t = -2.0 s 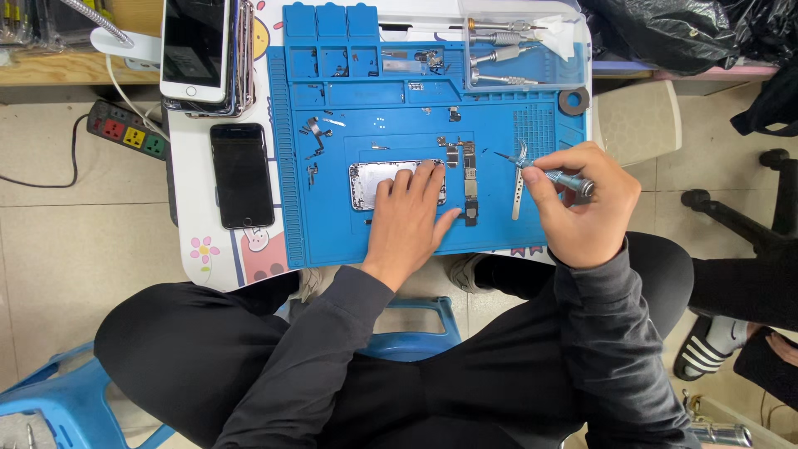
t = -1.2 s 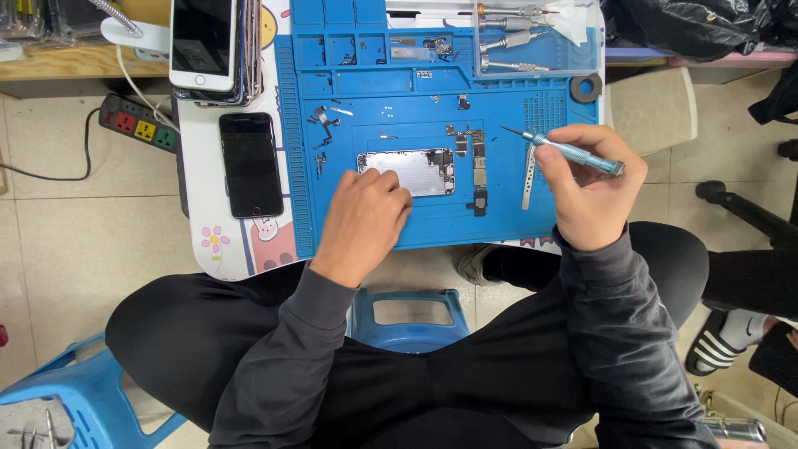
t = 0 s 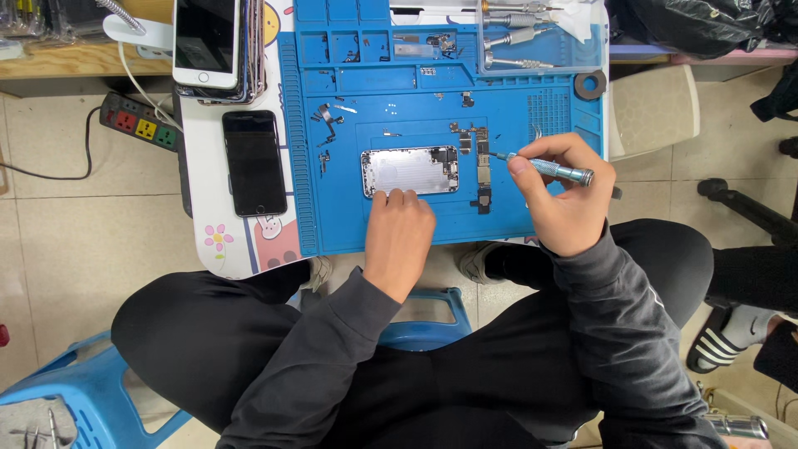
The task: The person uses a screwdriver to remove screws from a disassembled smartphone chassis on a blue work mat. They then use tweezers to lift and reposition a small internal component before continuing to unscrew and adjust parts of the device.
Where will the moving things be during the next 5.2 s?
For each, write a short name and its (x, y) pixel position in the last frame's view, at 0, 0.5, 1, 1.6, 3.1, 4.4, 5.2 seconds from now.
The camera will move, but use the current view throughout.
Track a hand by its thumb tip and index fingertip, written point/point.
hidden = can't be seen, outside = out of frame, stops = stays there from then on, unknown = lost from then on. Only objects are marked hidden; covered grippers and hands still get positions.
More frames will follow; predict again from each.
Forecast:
light blue precision screwdriver: (549, 167) (566, 166) (545, 188) (539, 194) (535, 195) (533, 181) (529, 185)
left hand: (411, 217)/(410, 223) (448, 193)/(449, 198) (448, 190)/(463, 189) (457, 193)/(465, 192) (461, 193)/(473, 191) (462, 191)/(471, 181) (469, 195)/(470, 185)
right hand: (511, 153)/(522, 153) (541, 153)/(535, 151) (508, 180)/(509, 183) (499, 183)/(503, 187) (503, 184)/(507, 187) (507, 175)/(502, 181) (505, 181)/(500, 186)

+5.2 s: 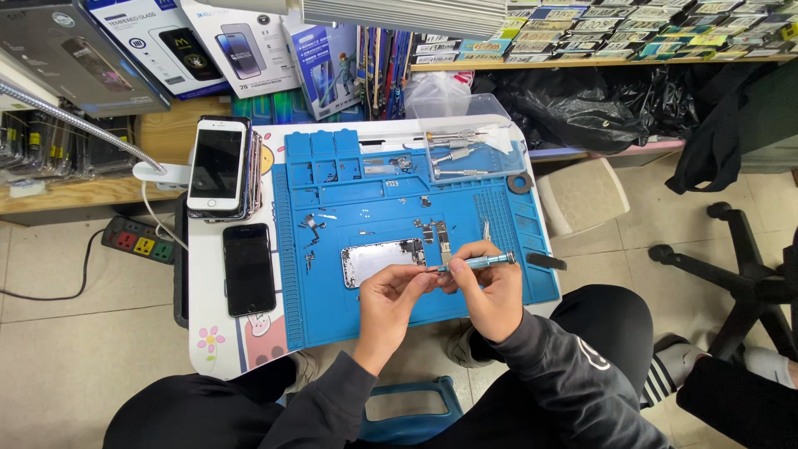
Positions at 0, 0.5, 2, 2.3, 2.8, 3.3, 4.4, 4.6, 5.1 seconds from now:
light blue precision screwdriver: (476, 263) (477, 260) (485, 234) (460, 245) (443, 248) (441, 247) (437, 249) stops
left hand: (430, 276)/(430, 267) (432, 278)/(430, 269) (426, 289)/(415, 267) (426, 294)/(415, 267) stops
right hand: (457, 261)/(454, 266) (459, 258)/(454, 264) (470, 228)/(467, 235) (439, 247)/(441, 253) (428, 250)/(431, 250) (427, 251)/(430, 251) (422, 251)/(427, 247) (422, 253)/(423, 245) (424, 247)/(425, 239)

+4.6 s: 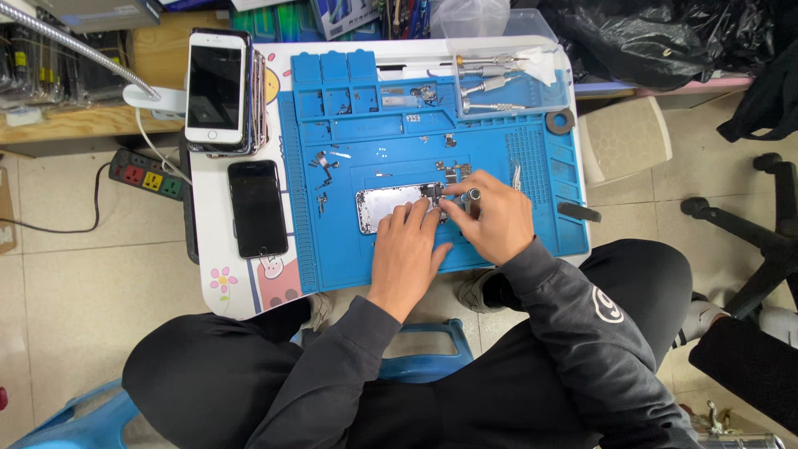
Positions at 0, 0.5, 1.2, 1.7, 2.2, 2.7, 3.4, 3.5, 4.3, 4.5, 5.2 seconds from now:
left hand: (447, 244)/(439, 214) (450, 245)/(441, 214) (449, 246)/(442, 212) (448, 245)/(438, 215) (447, 244)/(442, 213) (449, 255)/(441, 210) (452, 262)/(436, 212) (451, 261)/(437, 212) (458, 246)/(441, 207) stops
right hand: (447, 200)/(449, 192) (451, 193)/(452, 185) (449, 191)/(454, 190) (442, 203)/(455, 202) (448, 204)/(449, 185) (443, 202)/(442, 187) (450, 195)/(455, 202) (447, 194)/(455, 199) (453, 194)/(452, 193) (455, 195)/(456, 203) (462, 198)/(469, 211)

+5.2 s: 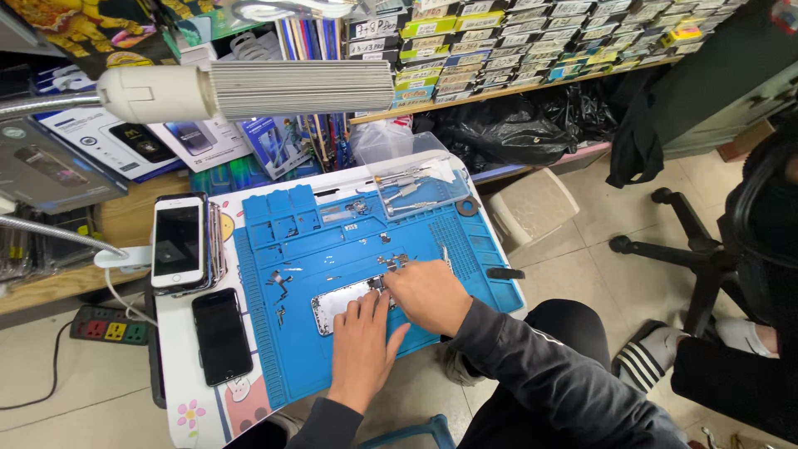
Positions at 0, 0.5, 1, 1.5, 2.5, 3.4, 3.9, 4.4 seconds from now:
light blue precision screwdriver: hidden hidden hidden hidden (406, 273) (477, 259) (482, 259) (469, 260)
right hand: (400, 286)/(408, 296) (400, 286)/(406, 298) (394, 285)/(403, 294) (390, 288)/(402, 292) (402, 281)/(395, 265) (472, 250)/(469, 255) (476, 254)/(459, 258) (451, 254)/(444, 260)

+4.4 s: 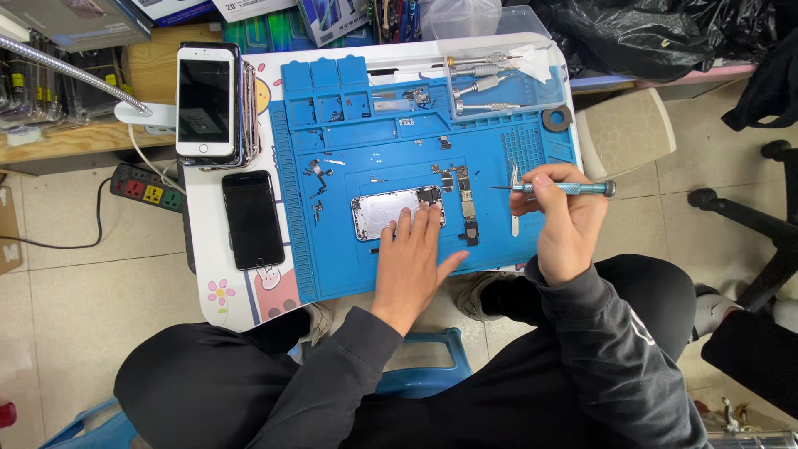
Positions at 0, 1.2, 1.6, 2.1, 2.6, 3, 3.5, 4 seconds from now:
light blue precision screwdriver: (561, 188) (526, 194) (512, 196) (512, 198) (505, 196) (507, 190) (496, 192) (496, 193)
left hand: (469, 254)/(435, 210) (455, 225)/(437, 199) (456, 223)/(439, 194) (444, 222)/(427, 202) (429, 215)/(421, 202) (403, 212)/(405, 209) (384, 241)/(381, 241) (405, 251)/(400, 256)
right hand: (540, 176)/(526, 183) (497, 184)/(490, 191) (483, 189)/(478, 196) (484, 191)/(477, 198) (481, 189)/(474, 196) (480, 185)/(474, 191) (468, 188)/(467, 192) (468, 190)/(467, 195)

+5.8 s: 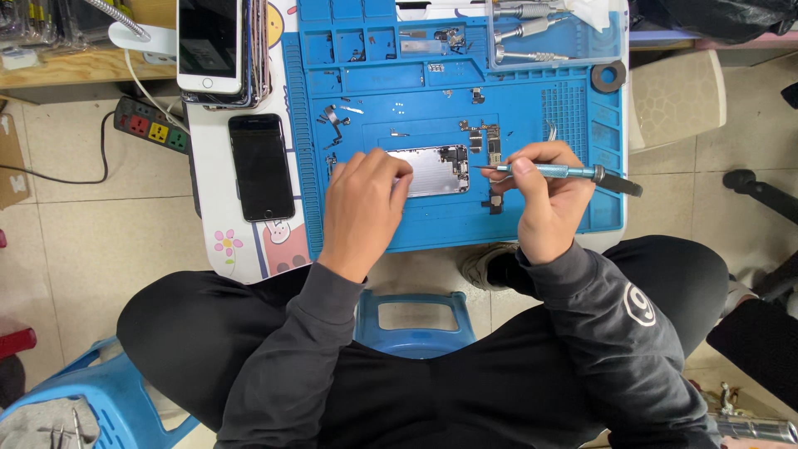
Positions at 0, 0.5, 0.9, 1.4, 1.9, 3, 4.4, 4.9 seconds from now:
light blue precision screwdriver: (550, 171) (534, 168) (526, 170) (524, 170) (523, 186) (525, 186) (501, 149) (498, 148)
left hand: (410, 174)/(407, 177) (429, 202)/(418, 208) (426, 206)/(415, 215) (422, 204)/(419, 211) (435, 181)/(448, 181) (443, 187)/(451, 176) (462, 205)/(451, 176) (453, 200)/(453, 180)
right hand: (518, 157)/(511, 164) (500, 159)/(497, 165) (496, 161)/(493, 165) (494, 161)/(491, 167) (480, 183)/(486, 179) (485, 180)/(492, 180) (476, 148)/(479, 154) (472, 149)/(475, 153)

